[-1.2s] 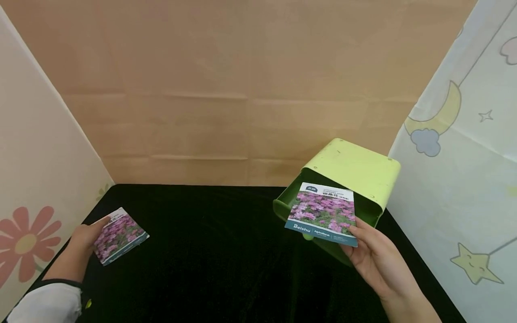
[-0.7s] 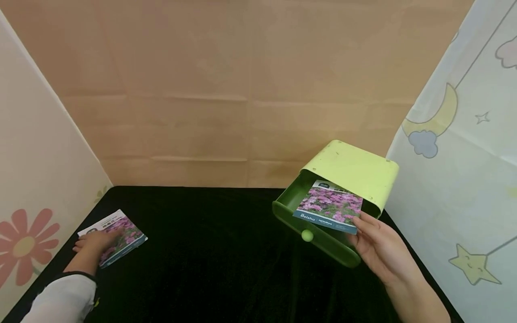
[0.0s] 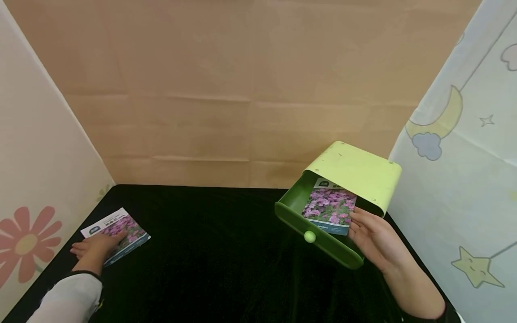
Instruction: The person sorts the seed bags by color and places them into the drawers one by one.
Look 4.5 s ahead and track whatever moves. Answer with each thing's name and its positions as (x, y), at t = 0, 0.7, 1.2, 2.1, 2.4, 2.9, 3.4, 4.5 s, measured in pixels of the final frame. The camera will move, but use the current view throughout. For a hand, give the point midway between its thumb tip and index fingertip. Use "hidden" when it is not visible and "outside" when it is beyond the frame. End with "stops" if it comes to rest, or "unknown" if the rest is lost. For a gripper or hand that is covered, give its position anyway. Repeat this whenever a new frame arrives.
pink flower seed packet: (117, 235) (119, 232) (122, 229) (163, 225) (193, 230) (225, 249) (238, 263) (252, 262)
left hand: (100, 240) (99, 240) (102, 233) (151, 223) (181, 226) (215, 238) (229, 247) (236, 244)
right hand: (358, 210) (365, 211) (364, 205) (346, 210) (302, 241) (266, 259) (265, 264) (273, 264)

